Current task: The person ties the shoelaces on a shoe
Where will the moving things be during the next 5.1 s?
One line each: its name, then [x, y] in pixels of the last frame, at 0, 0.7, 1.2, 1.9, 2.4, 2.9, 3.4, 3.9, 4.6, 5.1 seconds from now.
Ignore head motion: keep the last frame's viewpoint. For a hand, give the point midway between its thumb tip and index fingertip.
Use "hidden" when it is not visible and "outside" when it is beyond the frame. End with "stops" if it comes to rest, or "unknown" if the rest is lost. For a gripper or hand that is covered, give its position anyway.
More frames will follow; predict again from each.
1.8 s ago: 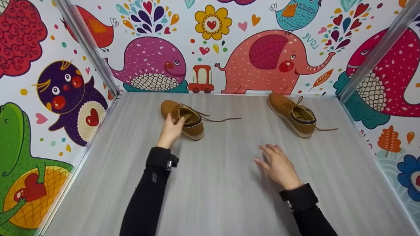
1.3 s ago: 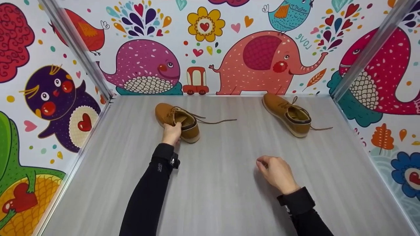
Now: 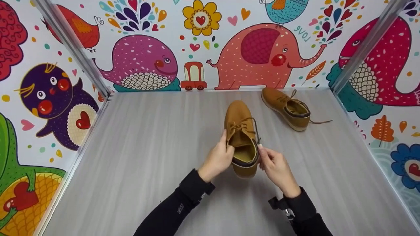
tan lace-up shoe: [241, 138] [235, 166] stops
left hand: [227, 139] [227, 164] [233, 156] [210, 138] [184, 146] [179, 148] [197, 124] [257, 120] [233, 131] [217, 140]
right hand: [259, 158] [251, 170] [248, 157] [273, 139] [286, 146] [288, 151] [287, 148] [287, 148] [283, 148] [277, 143]

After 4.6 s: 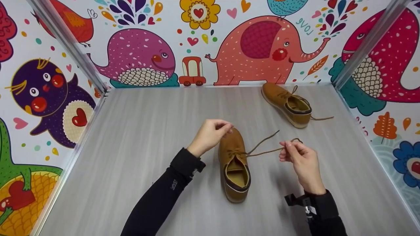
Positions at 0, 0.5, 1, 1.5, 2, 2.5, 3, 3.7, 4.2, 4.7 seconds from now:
left hand: [232, 129] [215, 138] [216, 149] [229, 153] [229, 154] [228, 157] [215, 166] [234, 155] [233, 151] [232, 154]
right hand: [283, 146] [277, 141] [227, 125] [250, 156] [250, 159] [255, 158] [296, 150] [259, 154] [241, 158] [248, 155]

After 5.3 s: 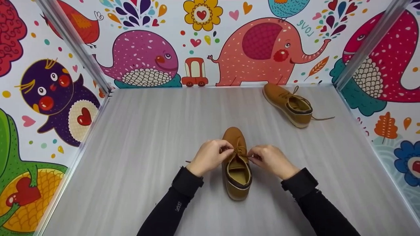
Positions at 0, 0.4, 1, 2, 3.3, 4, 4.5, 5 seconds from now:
left hand: [233, 154] [230, 153] [226, 156] [211, 160] [218, 162] [227, 147] [238, 124] [230, 149]
right hand: [249, 161] [270, 158] [251, 158] [269, 160] [265, 165] stops

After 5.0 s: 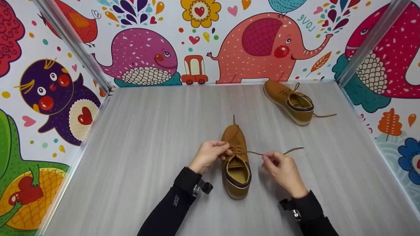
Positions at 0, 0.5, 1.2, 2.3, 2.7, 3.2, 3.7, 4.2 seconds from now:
left hand: [229, 148] [226, 146] [225, 152] [224, 154] [225, 152] [221, 147] [224, 156] [224, 175]
right hand: [262, 162] [252, 151] [256, 131] [227, 149] [225, 160] [229, 156] [233, 151] [236, 147]

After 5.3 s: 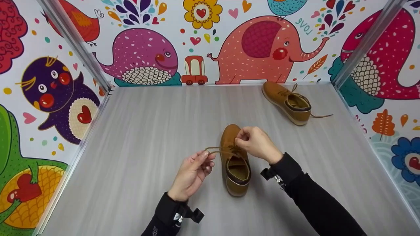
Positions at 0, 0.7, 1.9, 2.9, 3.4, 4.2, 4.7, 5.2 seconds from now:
left hand: [208, 157] [228, 162] [239, 163] [234, 154] [230, 154] [230, 153] stops
right hand: [237, 144] [237, 145] [237, 145] [237, 157] [240, 164] [243, 164] [239, 152] [238, 151]

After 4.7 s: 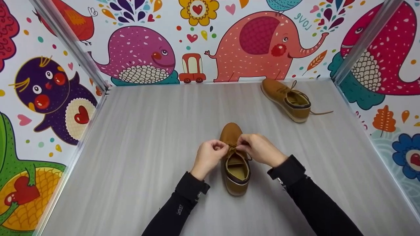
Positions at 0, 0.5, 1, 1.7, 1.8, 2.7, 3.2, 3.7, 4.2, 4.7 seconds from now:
left hand: [228, 151] [227, 150] [227, 151] [226, 152] [227, 154] [231, 163] [231, 147] [229, 153] [224, 153] [228, 152]
right hand: [238, 151] [236, 150] [237, 152] [240, 152] [241, 152] [236, 148] [233, 150] [232, 152] [232, 162] [233, 162]

